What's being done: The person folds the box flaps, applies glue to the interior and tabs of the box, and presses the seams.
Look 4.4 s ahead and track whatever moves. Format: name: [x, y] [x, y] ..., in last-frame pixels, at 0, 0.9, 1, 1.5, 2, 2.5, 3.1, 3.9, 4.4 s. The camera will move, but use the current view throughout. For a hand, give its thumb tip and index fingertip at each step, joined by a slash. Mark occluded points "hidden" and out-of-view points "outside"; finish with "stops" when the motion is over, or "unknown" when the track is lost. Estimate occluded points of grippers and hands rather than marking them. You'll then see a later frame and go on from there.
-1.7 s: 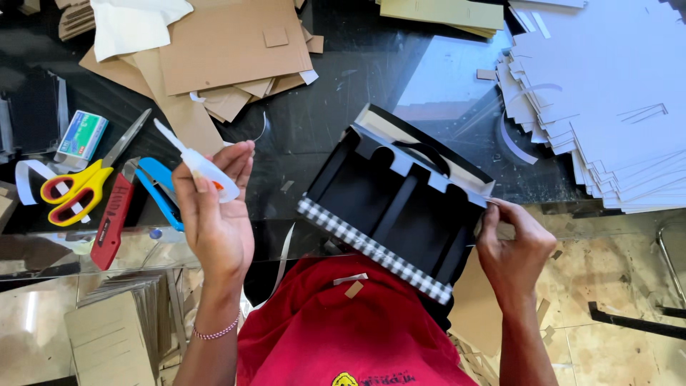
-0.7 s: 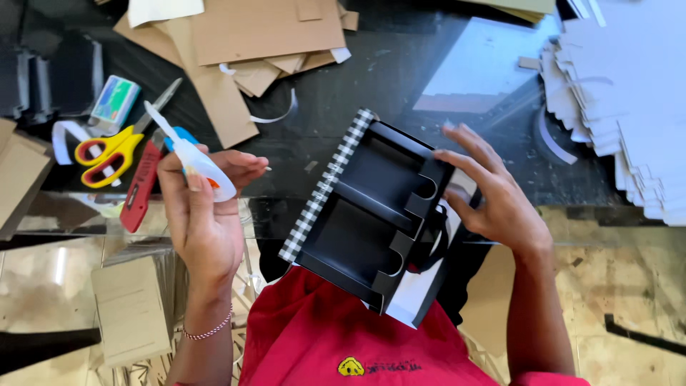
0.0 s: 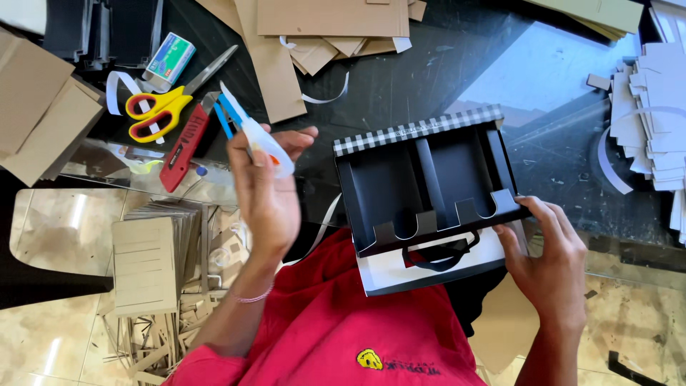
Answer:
black cardboard box with checkered edge: [429, 199] [429, 206] [429, 207] [420, 218] [410, 222] [411, 229] [408, 232] [411, 227] [411, 226]
small white glue bottle: [263, 143] [308, 137] [307, 138] [306, 113] [469, 206] [480, 210] [482, 217] hidden hidden
left hand: [260, 155]/[266, 136] [301, 144]/[312, 132] [302, 144]/[312, 131] [305, 127]/[301, 107] [474, 218]/[476, 204] [483, 216]/[483, 210] [481, 223]/[476, 214] [477, 186]/[481, 190] [477, 181]/[478, 184]
right hand: [502, 227]/[519, 200] [573, 221]/[521, 165] [571, 222]/[523, 165] [557, 238]/[515, 185] [492, 210]/[486, 193] [494, 213]/[485, 193] [493, 214]/[484, 193] [498, 209]/[489, 202] [501, 220]/[491, 212]

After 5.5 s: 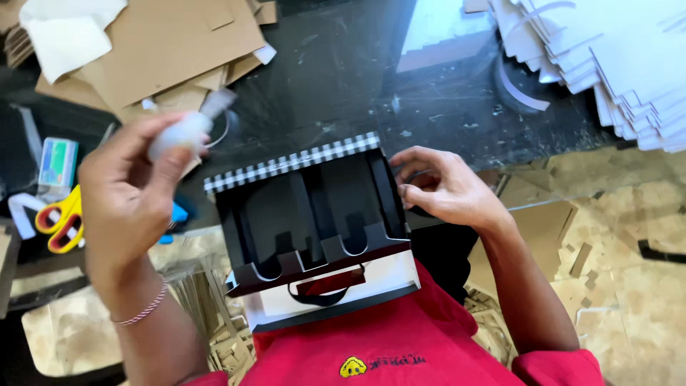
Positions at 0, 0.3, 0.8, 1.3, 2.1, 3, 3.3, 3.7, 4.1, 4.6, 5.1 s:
black cardboard box with checkered edge: [316, 227] [313, 233] [309, 230] [309, 230] [308, 232] [311, 233] [317, 237] [316, 239] [314, 240] [308, 247] [302, 249]
small white glue bottle: [184, 134] [147, 167] [181, 185] [174, 185] stops
left hand: [191, 144]/[191, 121] [150, 176]/[131, 157] [187, 192]/[164, 178] [165, 241]/[161, 191] [166, 254]/[187, 184] [177, 256]/[194, 185] [161, 242]/[190, 180] [145, 213]/[184, 160] [142, 222]/[187, 162] [135, 222]/[175, 168] [127, 231]/[171, 164]
right hand: [408, 190]/[389, 171] [401, 184]/[392, 170] [454, 166]/[421, 120] [488, 143]/[420, 93] [464, 165]/[411, 98] [465, 178]/[414, 105] [494, 170]/[439, 107] [484, 154]/[435, 98] [474, 169]/[425, 106] [437, 180]/[399, 128] [421, 195]/[388, 126]

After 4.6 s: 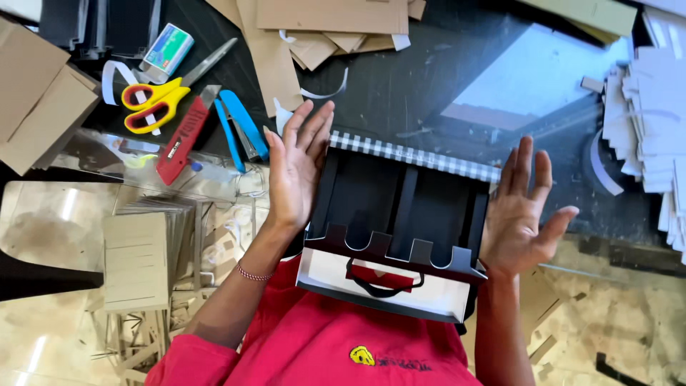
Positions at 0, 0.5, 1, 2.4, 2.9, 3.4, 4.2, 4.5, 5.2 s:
black cardboard box with checkered edge: [399, 224] [401, 223] [403, 224] [416, 228] [417, 228] [414, 229] stops
left hand: [268, 133]/[312, 103] [270, 137]/[318, 98] [294, 134]/[324, 103] [352, 220]/[353, 160] [345, 200]/[347, 161] [339, 199]/[347, 168] [330, 205]/[346, 161] [333, 204]/[346, 164] [330, 195]/[343, 158]
right hand: [570, 211]/[541, 155] [564, 216]/[538, 148] [463, 199]/[494, 143] [501, 209]/[533, 187] [502, 211]/[532, 193] [499, 212]/[528, 193] [497, 210]/[525, 190] stops

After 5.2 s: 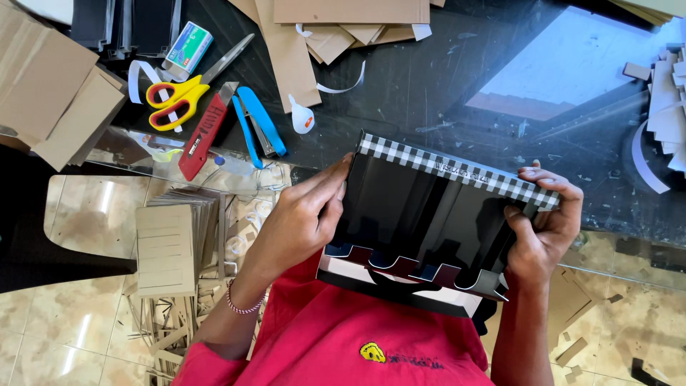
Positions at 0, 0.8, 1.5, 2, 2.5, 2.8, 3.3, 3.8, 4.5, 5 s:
black cardboard box with checkered edge: [424, 228] [428, 228] [429, 213] [448, 221] [443, 223] [440, 228] [440, 230] [446, 230] [453, 229] [465, 225]
left hand: [340, 194]/[352, 156] [336, 181]/[353, 167] [340, 185]/[349, 143] [326, 183]/[344, 155] [339, 169]/[362, 122] [332, 181]/[359, 129] [329, 166]/[354, 122] [324, 186]/[359, 134] [350, 157]/[373, 116] [506, 242]/[505, 230]
right hand: [513, 208]/[542, 188] [513, 207]/[544, 185] [510, 202]/[541, 170] [591, 193]/[566, 155] [638, 216]/[550, 175] [647, 214]/[545, 189] [647, 214]/[566, 175] [641, 247]/[563, 197] [638, 220]/[566, 191] [542, 263]/[527, 264]

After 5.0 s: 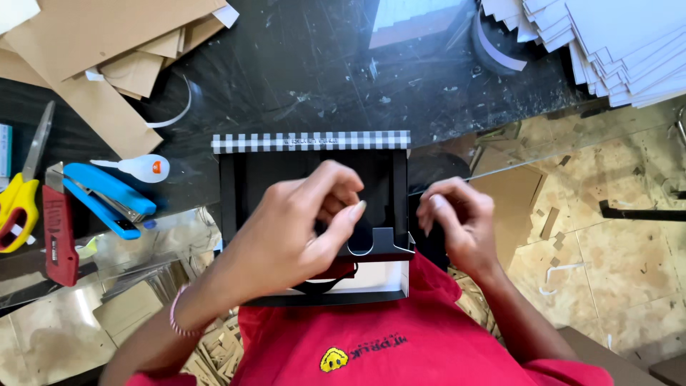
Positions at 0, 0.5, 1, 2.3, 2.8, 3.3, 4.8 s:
black cardboard box with checkered edge: [313, 214] [310, 207] [311, 205] [311, 209] [309, 209] [310, 211] [287, 216]
left hand: [359, 211]/[354, 200] [394, 216]/[395, 186] [391, 217]/[394, 182] [393, 192]/[370, 216] [393, 188]/[368, 216] [332, 192]/[335, 184] [236, 259]/[232, 239]
right hand: [432, 196]/[423, 203] [403, 224]/[399, 214] [400, 226]/[396, 215] [397, 223]/[397, 221] [398, 224]/[398, 220] [412, 208]/[408, 216] [351, 251]/[354, 244]

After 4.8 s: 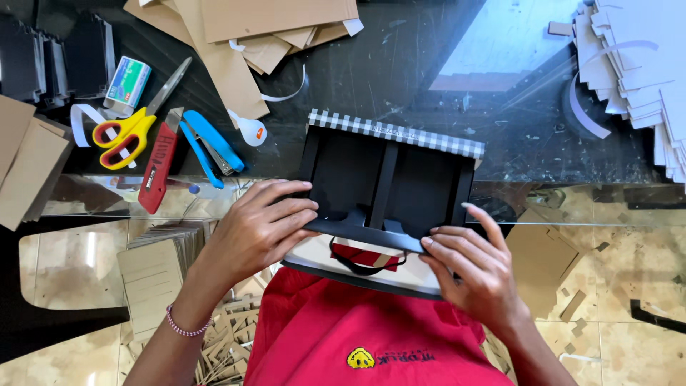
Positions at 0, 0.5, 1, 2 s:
black cardboard box with checkered edge: [382, 202] [411, 172] [411, 172] [438, 171]
left hand: [315, 230]/[317, 211] [354, 209]/[347, 194] [349, 224]/[346, 185] [423, 231]/[409, 188]
right hand: [418, 253]/[423, 248] [394, 260]/[418, 244] [441, 221]/[438, 201] [508, 165]/[494, 158]

